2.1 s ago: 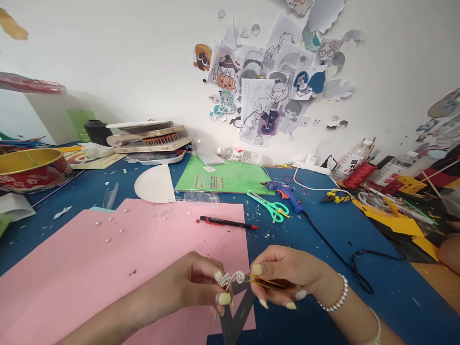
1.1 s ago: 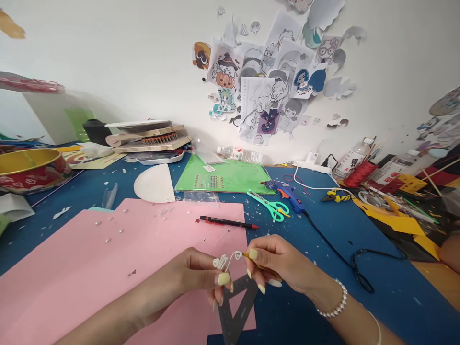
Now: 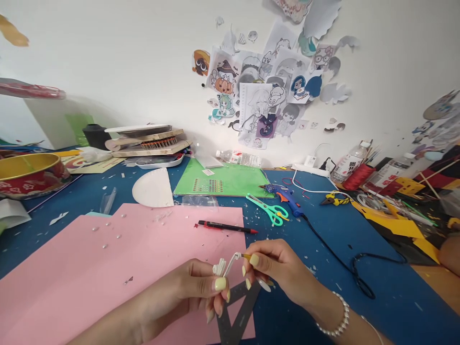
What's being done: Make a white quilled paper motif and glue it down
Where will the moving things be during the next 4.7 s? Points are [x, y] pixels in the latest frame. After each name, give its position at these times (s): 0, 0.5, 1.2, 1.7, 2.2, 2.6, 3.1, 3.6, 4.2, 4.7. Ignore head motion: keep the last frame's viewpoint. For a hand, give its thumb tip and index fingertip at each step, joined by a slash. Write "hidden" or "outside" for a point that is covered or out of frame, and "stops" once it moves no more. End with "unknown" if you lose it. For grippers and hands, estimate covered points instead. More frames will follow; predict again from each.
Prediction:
yellow tweezers: [253, 262] [251, 265] [253, 266] [249, 267] [252, 270] [251, 269] [251, 261] [250, 263] [250, 264] [245, 272]
left hand: [230, 279]/[227, 300] [230, 281]/[227, 303] [228, 289]/[227, 309] [230, 286]/[229, 312] [230, 282]/[230, 307] [231, 281]/[230, 299] [235, 278]/[231, 300] [234, 276]/[234, 296] [234, 278]/[235, 295] [237, 286]/[235, 303]
right hand: [248, 258]/[243, 276] [244, 271]/[247, 271] [240, 273]/[241, 272] [242, 273]/[237, 278] [241, 283]/[241, 279] [244, 267]/[238, 285] [244, 259]/[239, 277] [237, 272]/[238, 273] [237, 273]/[242, 272] [239, 273]/[232, 279]

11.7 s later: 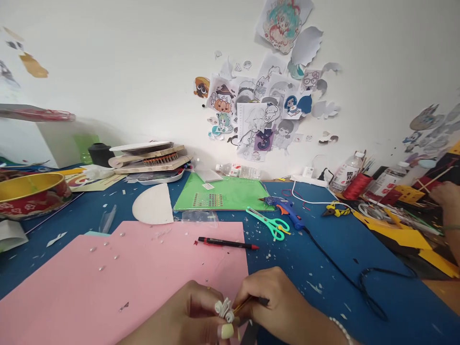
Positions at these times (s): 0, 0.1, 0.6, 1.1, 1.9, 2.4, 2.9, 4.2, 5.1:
white quilled paper motif: [224, 310] [224, 305] [218, 306] [226, 293] [225, 296] [224, 299] [225, 300] [228, 281] [229, 284]
yellow tweezers: [247, 301] [247, 299] [249, 292] [260, 276] [251, 295] [248, 296] [255, 289] [255, 277] [254, 280]
left hand: [240, 327]/[242, 343] [240, 326]/[242, 340] [237, 325]/[235, 341] [240, 309]/[239, 322] [243, 318]/[245, 339] [242, 316]/[241, 344] [242, 312]/outside [235, 286]/[240, 322] [223, 297]/[231, 274]
right hand: [241, 307]/[231, 314] [241, 306]/[232, 312] [241, 303]/[236, 307] [242, 282]/[247, 284] [233, 302]/[240, 319] [231, 300]/[236, 321] [232, 305]/[223, 291] [235, 291]/[239, 294] [234, 298]/[241, 295]

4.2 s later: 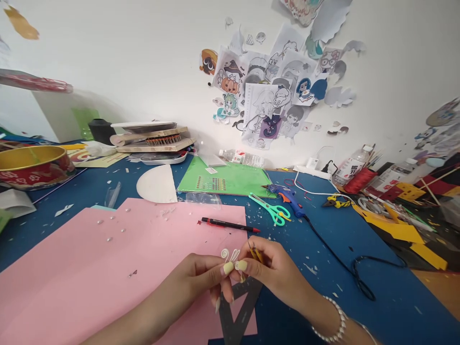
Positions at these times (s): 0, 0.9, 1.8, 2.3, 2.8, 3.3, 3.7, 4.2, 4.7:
white quilled paper motif: [231, 257] [232, 260] [235, 265] [231, 263] [230, 263] [230, 265] [231, 267] [241, 308] [243, 339]
yellow tweezers: [257, 255] [256, 258] [256, 262] [255, 264] [253, 272] [248, 278] [256, 268] [250, 273] [250, 299]
left hand: [238, 262]/[242, 293] [226, 271]/[234, 251] [229, 274]/[240, 258] [235, 264]/[235, 264] [239, 269]/[235, 280] [238, 274]/[232, 289] [241, 278]/[236, 288] [244, 300]/[244, 319] [247, 331]/outside
right hand: [238, 266]/[241, 269] [237, 272]/[243, 270] [234, 276]/[241, 273] [234, 272]/[237, 271] [239, 273]/[235, 271] [238, 275]/[237, 281] [234, 287]/[240, 276] [232, 293]/[250, 289] [235, 323]/[251, 320]

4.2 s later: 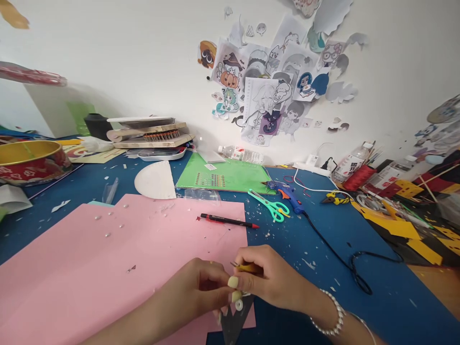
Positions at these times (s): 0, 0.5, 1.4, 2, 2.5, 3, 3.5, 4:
white quilled paper motif: [239, 302] [241, 332] [244, 330] [242, 302] [241, 302] [238, 304] [235, 304] [238, 311]
yellow tweezers: [248, 268] [248, 293] [250, 290] [254, 273] [255, 271] [250, 274] [251, 280] [253, 281]
left hand: [242, 295]/[242, 313] [245, 325]/[243, 340] [246, 326]/[248, 343] [244, 311]/[248, 306] [241, 303]/[235, 311] [241, 295]/[234, 307] [237, 295]/[227, 309] [241, 303]/[229, 316]
right hand: [230, 287]/[248, 284] [233, 317]/[249, 314] [238, 311]/[257, 312] [239, 287]/[263, 288] [240, 287]/[259, 287] [235, 287]/[245, 290] [235, 295]/[241, 294] [237, 297]/[242, 304]

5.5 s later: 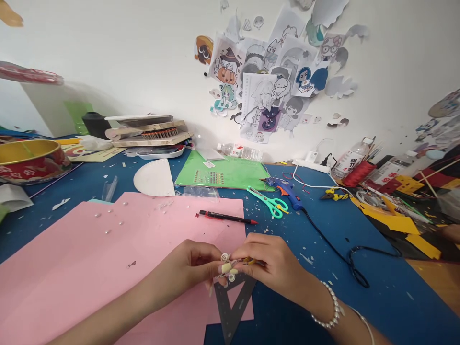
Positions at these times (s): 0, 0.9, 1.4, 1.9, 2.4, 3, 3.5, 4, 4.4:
white quilled paper motif: [229, 267] [226, 262] [228, 267] [229, 276] [232, 301] [232, 296] [226, 263] [228, 274] [227, 277]
left hand: [232, 263]/[234, 278] [234, 259]/[228, 281] [236, 262]/[226, 283] [234, 274]/[233, 290] [239, 297]/[241, 309] [236, 291]/[239, 303] [231, 259]/[225, 284] [235, 279]/[234, 293] [235, 284]/[235, 295]
right hand: [236, 269]/[231, 264] [244, 256]/[238, 258] [242, 261]/[237, 262] [242, 270]/[237, 274] [247, 291]/[245, 297] [246, 284]/[241, 295] [244, 263]/[241, 264] [246, 268]/[241, 273] [241, 270]/[237, 276]

